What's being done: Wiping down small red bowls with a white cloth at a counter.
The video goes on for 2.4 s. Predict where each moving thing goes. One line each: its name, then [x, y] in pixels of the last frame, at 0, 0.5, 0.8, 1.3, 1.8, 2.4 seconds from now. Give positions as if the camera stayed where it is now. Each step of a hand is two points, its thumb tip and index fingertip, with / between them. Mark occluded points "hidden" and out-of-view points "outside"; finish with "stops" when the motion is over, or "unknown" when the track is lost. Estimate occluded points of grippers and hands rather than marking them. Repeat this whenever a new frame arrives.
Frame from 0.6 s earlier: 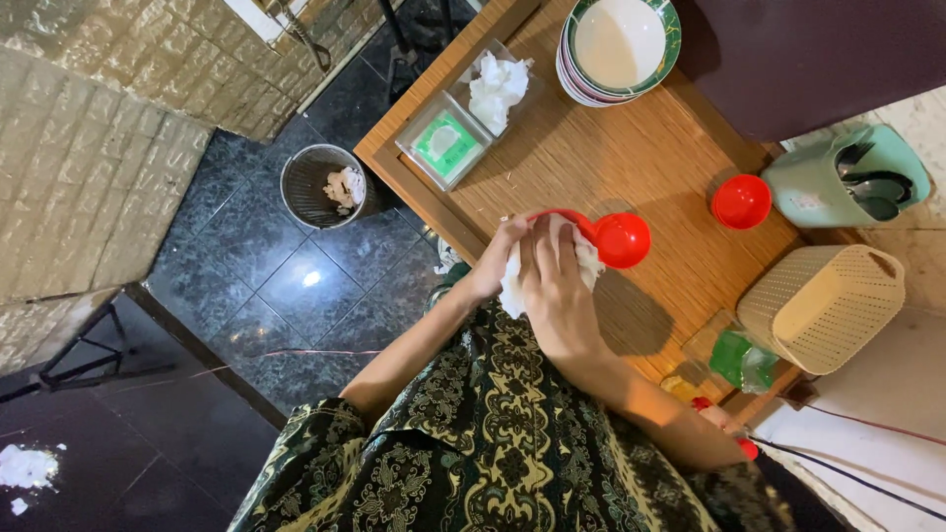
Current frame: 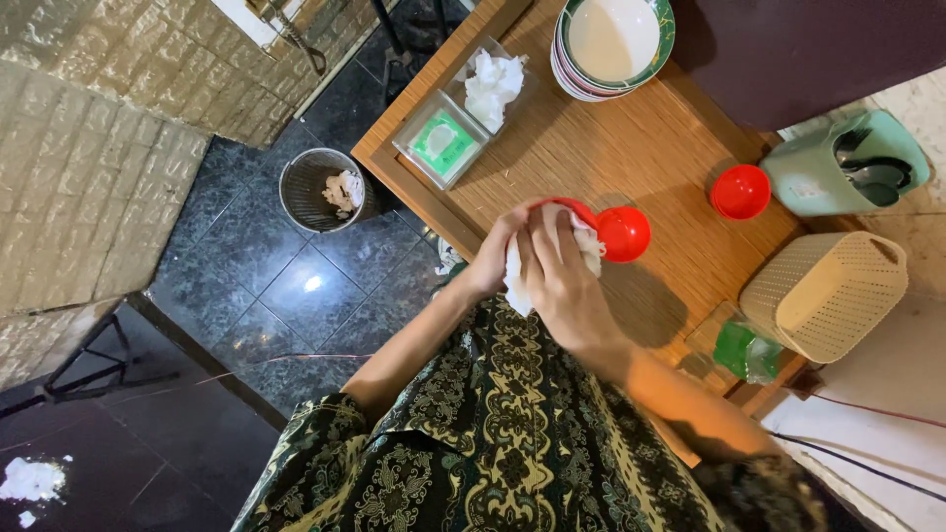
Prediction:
red plastic bowl: [559, 225] [548, 233] [499, 279] [558, 209] [547, 219] [554, 204]
white cloth: [550, 257] [522, 264] [524, 299] [545, 241] [541, 253] [543, 239]
left hand: [533, 195]/[564, 194] [506, 204]/[544, 206] [546, 259]/[530, 289] [513, 190]/[552, 208] [527, 182]/[554, 213] [518, 187]/[550, 182]
right hand: [527, 258]/[525, 234] [498, 264]/[500, 234] [502, 318]/[490, 294] [519, 242]/[516, 215] [526, 256]/[511, 230] [521, 253]/[515, 239]

